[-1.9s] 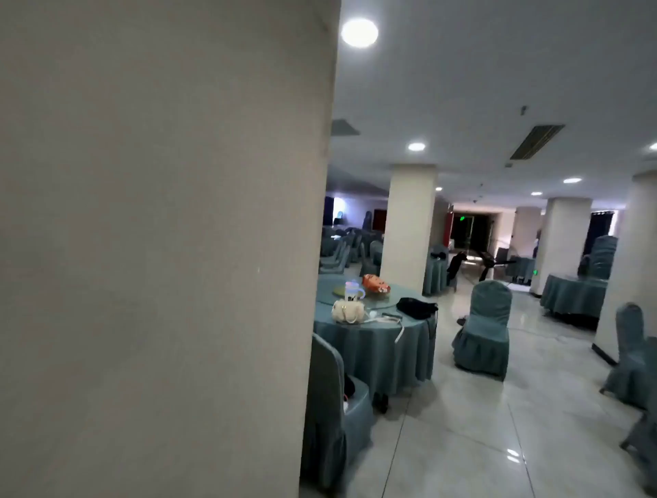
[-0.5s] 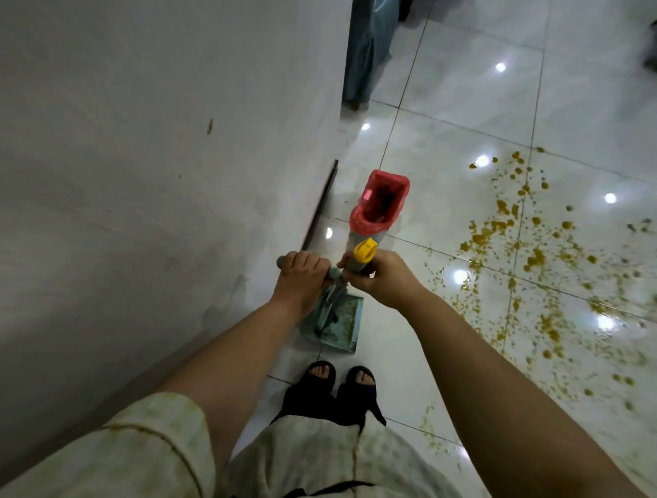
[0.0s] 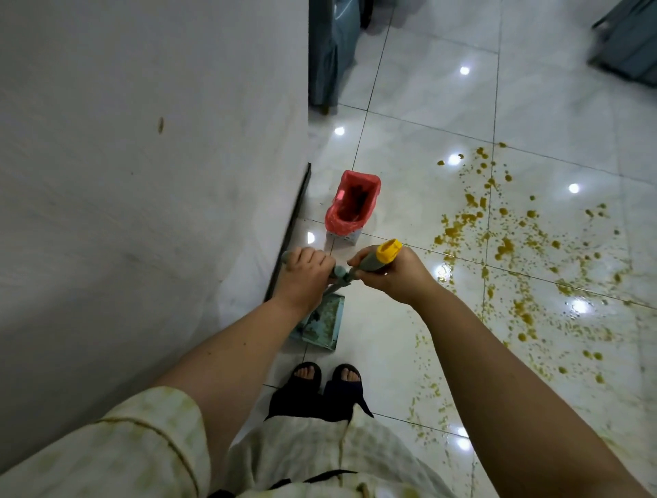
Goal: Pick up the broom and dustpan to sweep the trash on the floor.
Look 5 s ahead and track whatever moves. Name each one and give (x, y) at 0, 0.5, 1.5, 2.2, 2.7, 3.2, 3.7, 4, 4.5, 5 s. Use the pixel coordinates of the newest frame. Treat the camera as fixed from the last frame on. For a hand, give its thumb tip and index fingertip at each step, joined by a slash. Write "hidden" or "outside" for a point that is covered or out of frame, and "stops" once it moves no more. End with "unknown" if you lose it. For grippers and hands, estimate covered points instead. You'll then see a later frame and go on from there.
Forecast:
green broom with yellow handle tip: (351, 275) (392, 280) (412, 354) (475, 357) (628, 477) outside outside outside outside outside
green long-handled dustpan: (319, 318) (346, 314) (373, 317) (472, 393) outside outside outside outside outside outside
left hand: (317, 286)/(322, 274) (319, 265)/(314, 258) (345, 286)/(329, 281) (425, 365)/(410, 350) (573, 452)/(559, 431) outside outside outside outside outside
right hand: (360, 276)/(355, 263) (439, 267)/(438, 261) (432, 407)/(433, 411) (469, 452)/(469, 460) outside outside outside outside outside outside

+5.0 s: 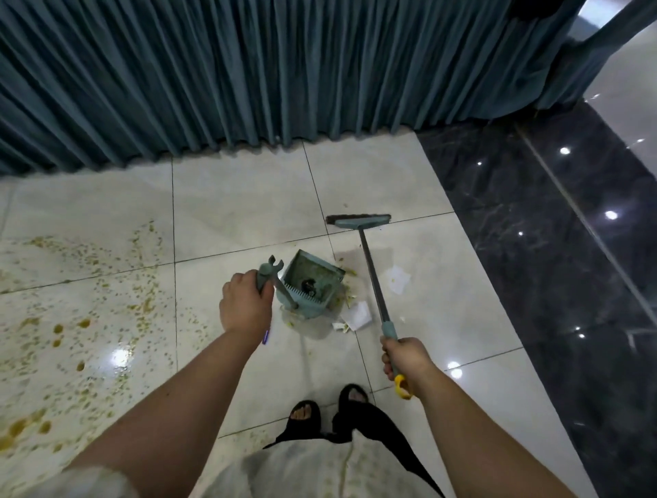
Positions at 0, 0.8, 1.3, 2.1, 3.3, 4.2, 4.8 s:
green broom with yellow handle tip: (372, 271) (368, 182) (354, 208) (307, 237) (371, 236) (375, 277) (379, 313)
green long-handled dustpan: (309, 284) (312, 167) (295, 170) (248, 237) (306, 220) (318, 274) (320, 368)
left hand: (267, 279)/(260, 286) (288, 175)/(281, 180) (270, 182)/(263, 187) (211, 250)/(207, 259) (266, 228)/(260, 233) (270, 293)/(263, 303) (257, 406)/(251, 420)
right hand: (383, 340)/(383, 351) (379, 217)/(379, 222) (370, 244)/(371, 250) (331, 267)/(339, 273) (381, 277)/(378, 275) (396, 312)/(392, 310) (414, 342)/(409, 342)

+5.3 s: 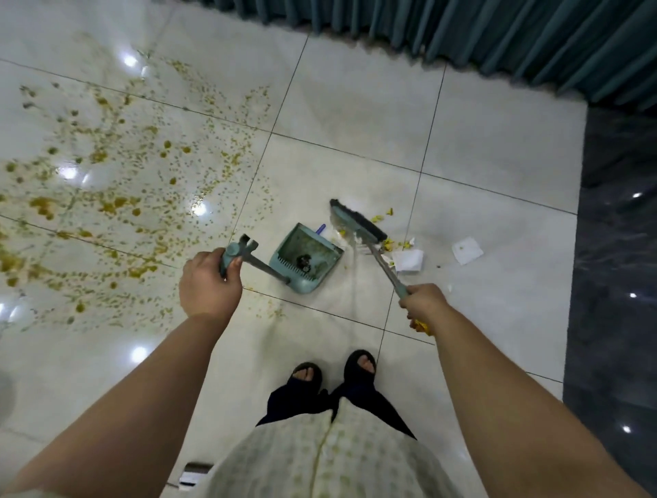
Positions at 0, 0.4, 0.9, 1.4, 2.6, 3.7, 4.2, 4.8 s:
green broom with yellow handle tip: (382, 262) (352, 243) (342, 257) (396, 237) (325, 265) (306, 262) (319, 256) (345, 223)
green long-handled dustpan: (305, 260) (268, 265) (251, 278) (276, 264) (255, 276) (261, 263) (260, 251) (259, 250)
small purple pen-like stick: (320, 229) (320, 229) (320, 229) (320, 229) (285, 231) hidden hidden hidden
clear plastic wrapper: (343, 242) (343, 242) (343, 242) (343, 242) (299, 248) hidden (259, 254) (257, 253)
left hand: (235, 258)/(227, 258) (197, 269)/(191, 273) (204, 262)/(200, 265) (220, 250)/(211, 261) (207, 258)/(200, 263) (232, 228)/(218, 221) (233, 230)/(218, 227) (232, 233)/(216, 230)
right hand: (404, 305)/(398, 299) (366, 288)/(367, 279) (372, 305)/(371, 295) (406, 280)/(406, 278) (346, 314)/(345, 305) (349, 317)/(352, 293) (330, 312)/(334, 291) (363, 272)/(366, 254)

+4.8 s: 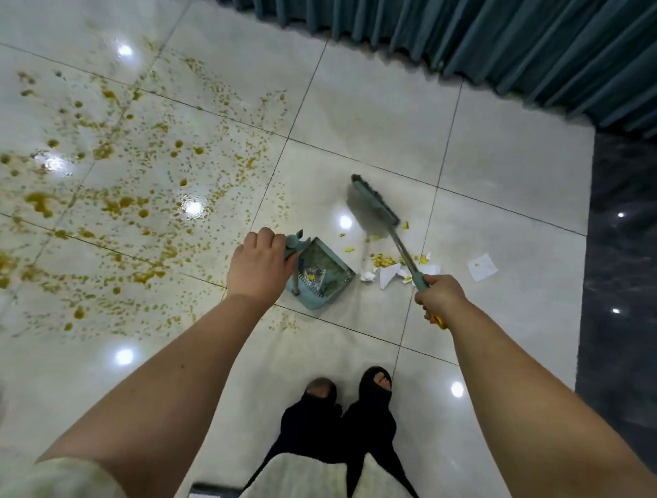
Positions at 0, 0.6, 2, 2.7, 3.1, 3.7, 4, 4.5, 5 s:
green broom with yellow handle tip: (400, 246) (357, 282) (372, 287) (349, 287) (377, 268) (388, 269) (349, 294) (353, 255) (378, 282)
left hand: (292, 256)/(272, 251) (297, 255)/(279, 249) (308, 238)/(296, 233) (302, 244)/(288, 236) (304, 253)/(291, 245) (296, 246)/(284, 236) (299, 242)/(285, 233) (298, 241)/(285, 232) (310, 247)/(299, 241)
right hand: (422, 300)/(420, 280) (399, 342)/(398, 318) (384, 325)/(380, 330) (365, 331)/(361, 337) (369, 319)/(365, 312) (385, 318)/(381, 311) (359, 339)/(354, 342) (350, 307)/(347, 299) (389, 336)/(384, 338)

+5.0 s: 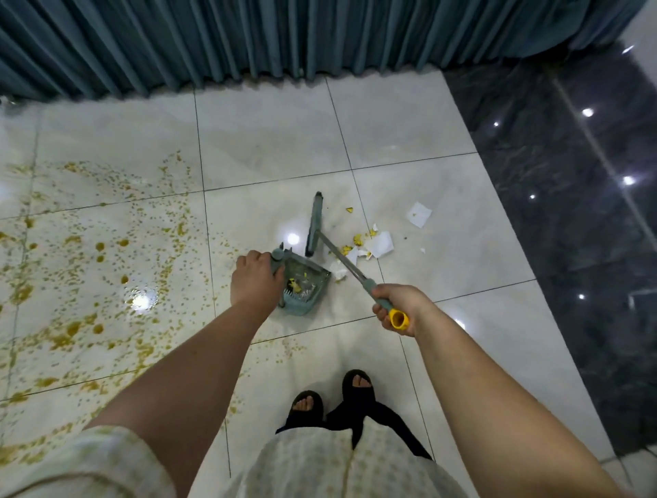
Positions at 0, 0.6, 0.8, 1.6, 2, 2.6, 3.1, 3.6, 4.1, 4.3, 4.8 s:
green broom with yellow handle tip: (344, 260) (478, 187) (483, 183) (367, 264) (370, 256) (392, 260) (384, 276) (364, 258) (330, 288) (343, 259) (323, 283)
green long-handled dustpan: (300, 284) (381, 186) (388, 175) (316, 257) (303, 291) (315, 307) (313, 289) (305, 290) (298, 294) stops
flat square white paper: (419, 215) (419, 215) (419, 215) (419, 215) (419, 215) (419, 215) (357, 253) hidden hidden hidden hidden
folded white napkin: (379, 243) (379, 243) (379, 243) (379, 243) (379, 243) (341, 253) (335, 256) (311, 277) (304, 292) (301, 289) (299, 283)
creased white paper scrap: (355, 255) (355, 255) (355, 255) (355, 255) (355, 255) (355, 255) (355, 274) (330, 274) stops
small crumpled white paper wad: (338, 271) (338, 271) (338, 271) (338, 271) (338, 271) (338, 271) (340, 279) (336, 299) stops
left hand: (278, 262)/(267, 263) (345, 181)/(333, 182) (345, 167)/(332, 166) (267, 261)/(255, 259) (251, 293)/(237, 294) (272, 292)/(258, 293) (271, 286)/(260, 289) (265, 279)/(252, 281) stops
right hand: (373, 294)/(370, 298) (487, 223)/(481, 224) (490, 216)/(488, 218) (396, 299)/(392, 295) (402, 294)/(396, 288) (438, 301)/(423, 286) (408, 325)/(399, 315) (393, 290)/(386, 281) (376, 316)/(366, 303) (382, 284)/(374, 273) (360, 316)/(351, 309)

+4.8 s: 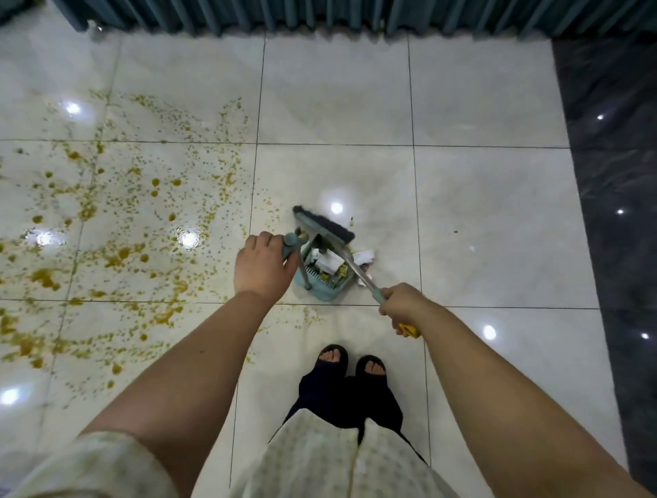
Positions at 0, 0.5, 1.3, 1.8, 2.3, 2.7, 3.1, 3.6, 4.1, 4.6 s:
green broom with yellow handle tip: (354, 267) (374, 223) (375, 231) (378, 234) (358, 239) (381, 233) (386, 267) (349, 226) (328, 256) (325, 226)
green long-handled dustpan: (324, 270) (324, 271) (320, 270) (319, 278) (334, 276) (341, 279) (340, 281) (322, 287) (295, 280) (292, 280)
folded white napkin: (328, 262) (326, 264) (322, 263) (321, 268) (328, 266) (335, 271) (334, 275) (320, 279) (298, 272) (292, 265)
left hand: (293, 250)/(278, 248) (294, 249)/(279, 245) (294, 248)/(279, 245) (290, 259)/(276, 260) (310, 266)/(292, 268) (306, 268)/(286, 268) (306, 269)/(284, 272) (267, 280)/(246, 285) (250, 268)/(232, 272) (252, 269)/(236, 274)
right hand: (386, 312)/(379, 300) (400, 263)/(400, 258) (393, 276)/(388, 277) (411, 277)/(406, 280) (392, 274)/(391, 282) (429, 262)/(423, 267) (430, 287)/(428, 296) (387, 246)/(383, 254) (366, 281)/(361, 286) (363, 258)/(357, 255)

